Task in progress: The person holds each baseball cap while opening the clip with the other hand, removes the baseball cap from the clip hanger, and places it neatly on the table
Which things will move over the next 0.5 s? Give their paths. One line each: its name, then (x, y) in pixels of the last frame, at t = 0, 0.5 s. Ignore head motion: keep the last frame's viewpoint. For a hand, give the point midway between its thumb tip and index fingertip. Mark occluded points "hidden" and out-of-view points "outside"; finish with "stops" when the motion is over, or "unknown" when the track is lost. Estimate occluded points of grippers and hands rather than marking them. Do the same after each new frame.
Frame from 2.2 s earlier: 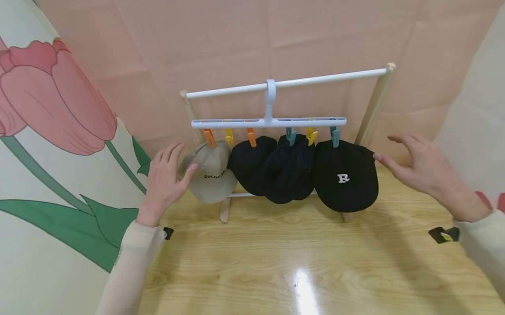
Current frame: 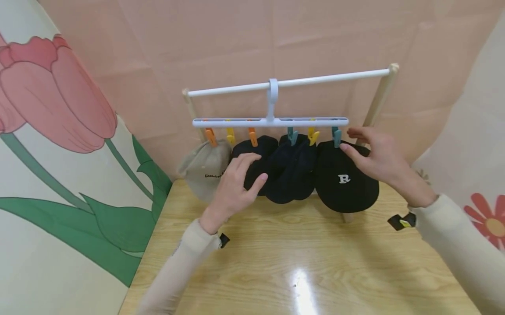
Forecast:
left hand: (274, 167) (289, 171)

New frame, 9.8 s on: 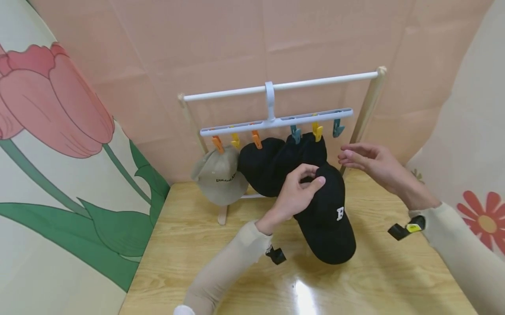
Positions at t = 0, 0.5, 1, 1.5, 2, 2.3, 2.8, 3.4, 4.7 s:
black baseball cap with white R logo: (327, 213) (324, 214) (327, 211) (329, 208) (330, 207) (332, 206) (334, 205) (337, 207) (321, 219)
left hand: (332, 176) (328, 178) (327, 177) (324, 175) (325, 175) (325, 174) (324, 176) (317, 181) (296, 199)
right hand: (353, 152) (358, 169) (363, 181) (360, 199) (358, 209) (362, 209) (375, 204) (384, 197) (365, 196)

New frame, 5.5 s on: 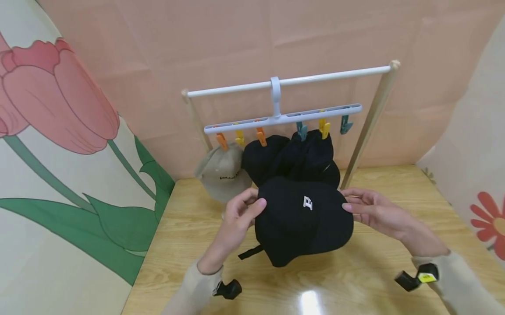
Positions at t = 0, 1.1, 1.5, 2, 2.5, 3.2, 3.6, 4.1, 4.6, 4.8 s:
black baseball cap with white R logo: (301, 220) (270, 217) (262, 221) (254, 226) (245, 227) (235, 230) (229, 236) (228, 240) stops
left hand: (275, 203) (246, 200) (237, 202) (230, 207) (221, 210) (213, 214) (208, 220) (206, 225) (207, 229) (208, 230)
right hand: (353, 202) (324, 203) (315, 206) (304, 211) (294, 215) (284, 225) (278, 230) (276, 233) stops

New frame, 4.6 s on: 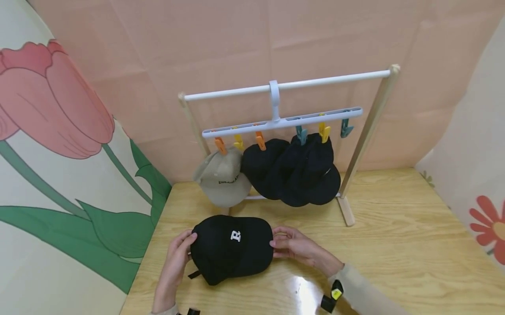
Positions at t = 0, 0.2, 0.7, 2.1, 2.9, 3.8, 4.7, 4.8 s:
black baseball cap with white R logo: (230, 249) (228, 250) (232, 249) (235, 250) (235, 253) (234, 259) stops
left hand: (208, 235) (209, 236) (214, 236) (216, 237) (210, 233) (210, 221) (233, 209) (236, 210)
right hand: (279, 240) (279, 242) (282, 242) (284, 244) (284, 244) (289, 230) (294, 220) (294, 219)

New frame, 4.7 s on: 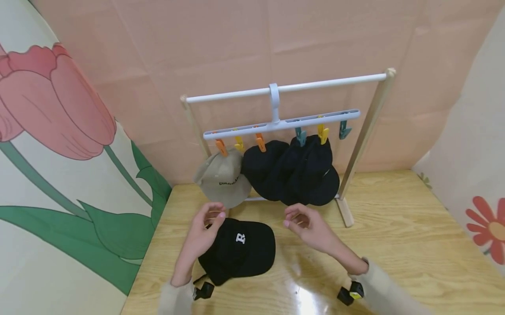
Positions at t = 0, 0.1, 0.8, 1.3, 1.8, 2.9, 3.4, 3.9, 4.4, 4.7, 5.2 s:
left hand: (233, 210) (236, 210) (250, 202) (261, 194) (271, 188) (295, 176) (304, 172) (310, 166) (315, 161) (317, 160) (318, 156)
right hand: (293, 220) (294, 219) (308, 202) (321, 187) (333, 171) (341, 148) (338, 139) (334, 133) (333, 127) stops

